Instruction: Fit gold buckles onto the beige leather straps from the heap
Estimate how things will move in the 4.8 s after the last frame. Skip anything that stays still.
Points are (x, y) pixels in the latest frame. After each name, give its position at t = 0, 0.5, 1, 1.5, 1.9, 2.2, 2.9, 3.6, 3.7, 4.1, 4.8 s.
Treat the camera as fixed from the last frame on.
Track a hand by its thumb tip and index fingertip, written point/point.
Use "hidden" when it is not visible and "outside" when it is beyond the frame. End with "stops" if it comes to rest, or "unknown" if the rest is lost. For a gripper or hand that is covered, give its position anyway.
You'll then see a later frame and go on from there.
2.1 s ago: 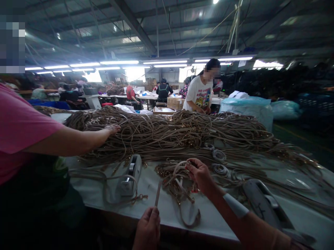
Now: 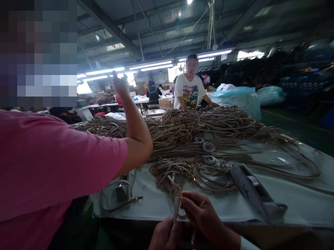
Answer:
long beige leather strap: (177, 207) (165, 206) (153, 205) (157, 193) (157, 198) (157, 200) (156, 206) (154, 205) (154, 204) (179, 197) (176, 210)
short beige strap with gold buckle: (187, 212) (182, 215) (178, 218) (176, 221) (176, 220) (174, 217) (172, 221) (169, 220) (169, 220) (177, 214) (178, 221)
right hand: (181, 198)/(181, 205) (174, 228)/(174, 230) (179, 223)/(179, 221) (179, 227)/(176, 225) (180, 223)/(177, 227) (179, 222)/(178, 227) (178, 224)/(175, 229) (177, 225)/(177, 232) (177, 225)/(177, 233) (180, 220)/(178, 217) (178, 229)/(179, 232)

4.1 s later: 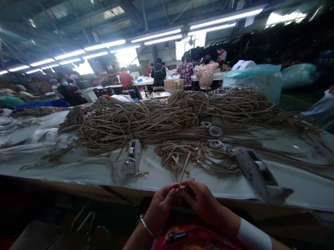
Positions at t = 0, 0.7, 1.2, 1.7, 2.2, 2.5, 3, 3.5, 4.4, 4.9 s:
long beige leather strap: (183, 175) (180, 186) (174, 201) (176, 199) (175, 207) (175, 201) (175, 200) (171, 201) (178, 203) (178, 202)
short beige strap with gold buckle: (180, 190) (181, 195) (179, 199) (179, 197) (179, 198) (179, 199) (183, 201) (179, 203) (176, 220) hidden
left hand: (178, 191)/(182, 188) (181, 190)/(184, 201) (175, 201)/(169, 213) (177, 194)/(174, 204) (183, 196)/(178, 207) (176, 194)/(175, 205) (183, 204)/(178, 206) (183, 213)/(179, 199) (170, 199)/(181, 216) (174, 206)/(172, 216)
right hand: (183, 194)/(181, 192) (181, 202)/(181, 204) (182, 201)/(180, 201) (182, 204)/(179, 198) (181, 208)/(178, 204) (182, 207)/(179, 201) (185, 204)/(183, 201) (186, 205)/(186, 210) (196, 190)/(194, 194) (185, 213)/(181, 210)

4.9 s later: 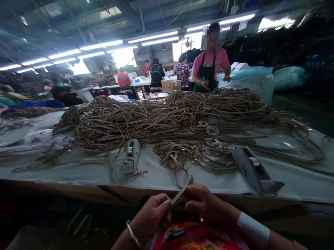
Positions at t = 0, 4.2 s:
left hand: (174, 200)/(171, 210) (128, 135)/(128, 132)
right hand: (184, 207)/(180, 204) (163, 121)/(163, 122)

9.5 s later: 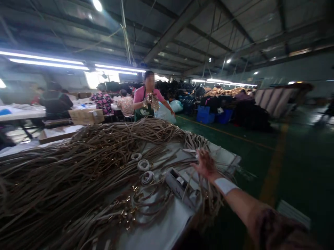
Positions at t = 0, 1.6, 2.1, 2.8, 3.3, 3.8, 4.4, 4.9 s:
right hand: (192, 167)/(193, 159) outside outside outside outside unknown

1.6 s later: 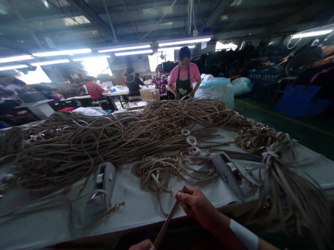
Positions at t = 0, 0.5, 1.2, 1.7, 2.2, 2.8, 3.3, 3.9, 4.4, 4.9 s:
long beige leather strap: (167, 222) (141, 228) (143, 215) (138, 226) (146, 234) (149, 231) (147, 232) (148, 234) (144, 234) (149, 237)
short beige strap with gold buckle: hidden (166, 195) (163, 188) (151, 231) (152, 249) (162, 222) (159, 228) stops
right hand: (176, 196)/(177, 202) (162, 201)/(164, 200) (161, 179)/(163, 183) (150, 217)/(155, 223) outside (162, 219)/(158, 220) (157, 234)/(155, 237) (159, 225)/(160, 234) (161, 222)/(157, 227) (159, 225)/(157, 225)

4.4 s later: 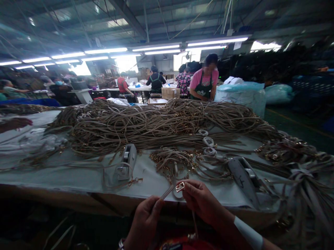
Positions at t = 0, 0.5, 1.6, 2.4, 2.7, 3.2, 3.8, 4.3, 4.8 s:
long beige leather strap: (166, 193) (170, 196) (173, 204) (171, 203) stops
short beige strap with gold buckle: (182, 188) (181, 190) (175, 197) (178, 197) (178, 198) (178, 199) (177, 197) (178, 197) (176, 199)
left hand: (163, 201)/(164, 211) (167, 202)/(170, 211) (176, 209)/(180, 213) (171, 207)/(174, 211) (171, 205)/(174, 209) (170, 205)/(173, 210) (168, 207)/(172, 211) (170, 206)/(174, 213) (168, 203)/(172, 213)
right hand: (183, 184)/(178, 190) (181, 187)/(178, 189) (175, 200)/(172, 202) (179, 204)/(176, 194) (181, 201)/(174, 198) (180, 197)/(179, 200) (179, 192)/(177, 198) (180, 198)/(175, 195) (177, 198)/(170, 195)

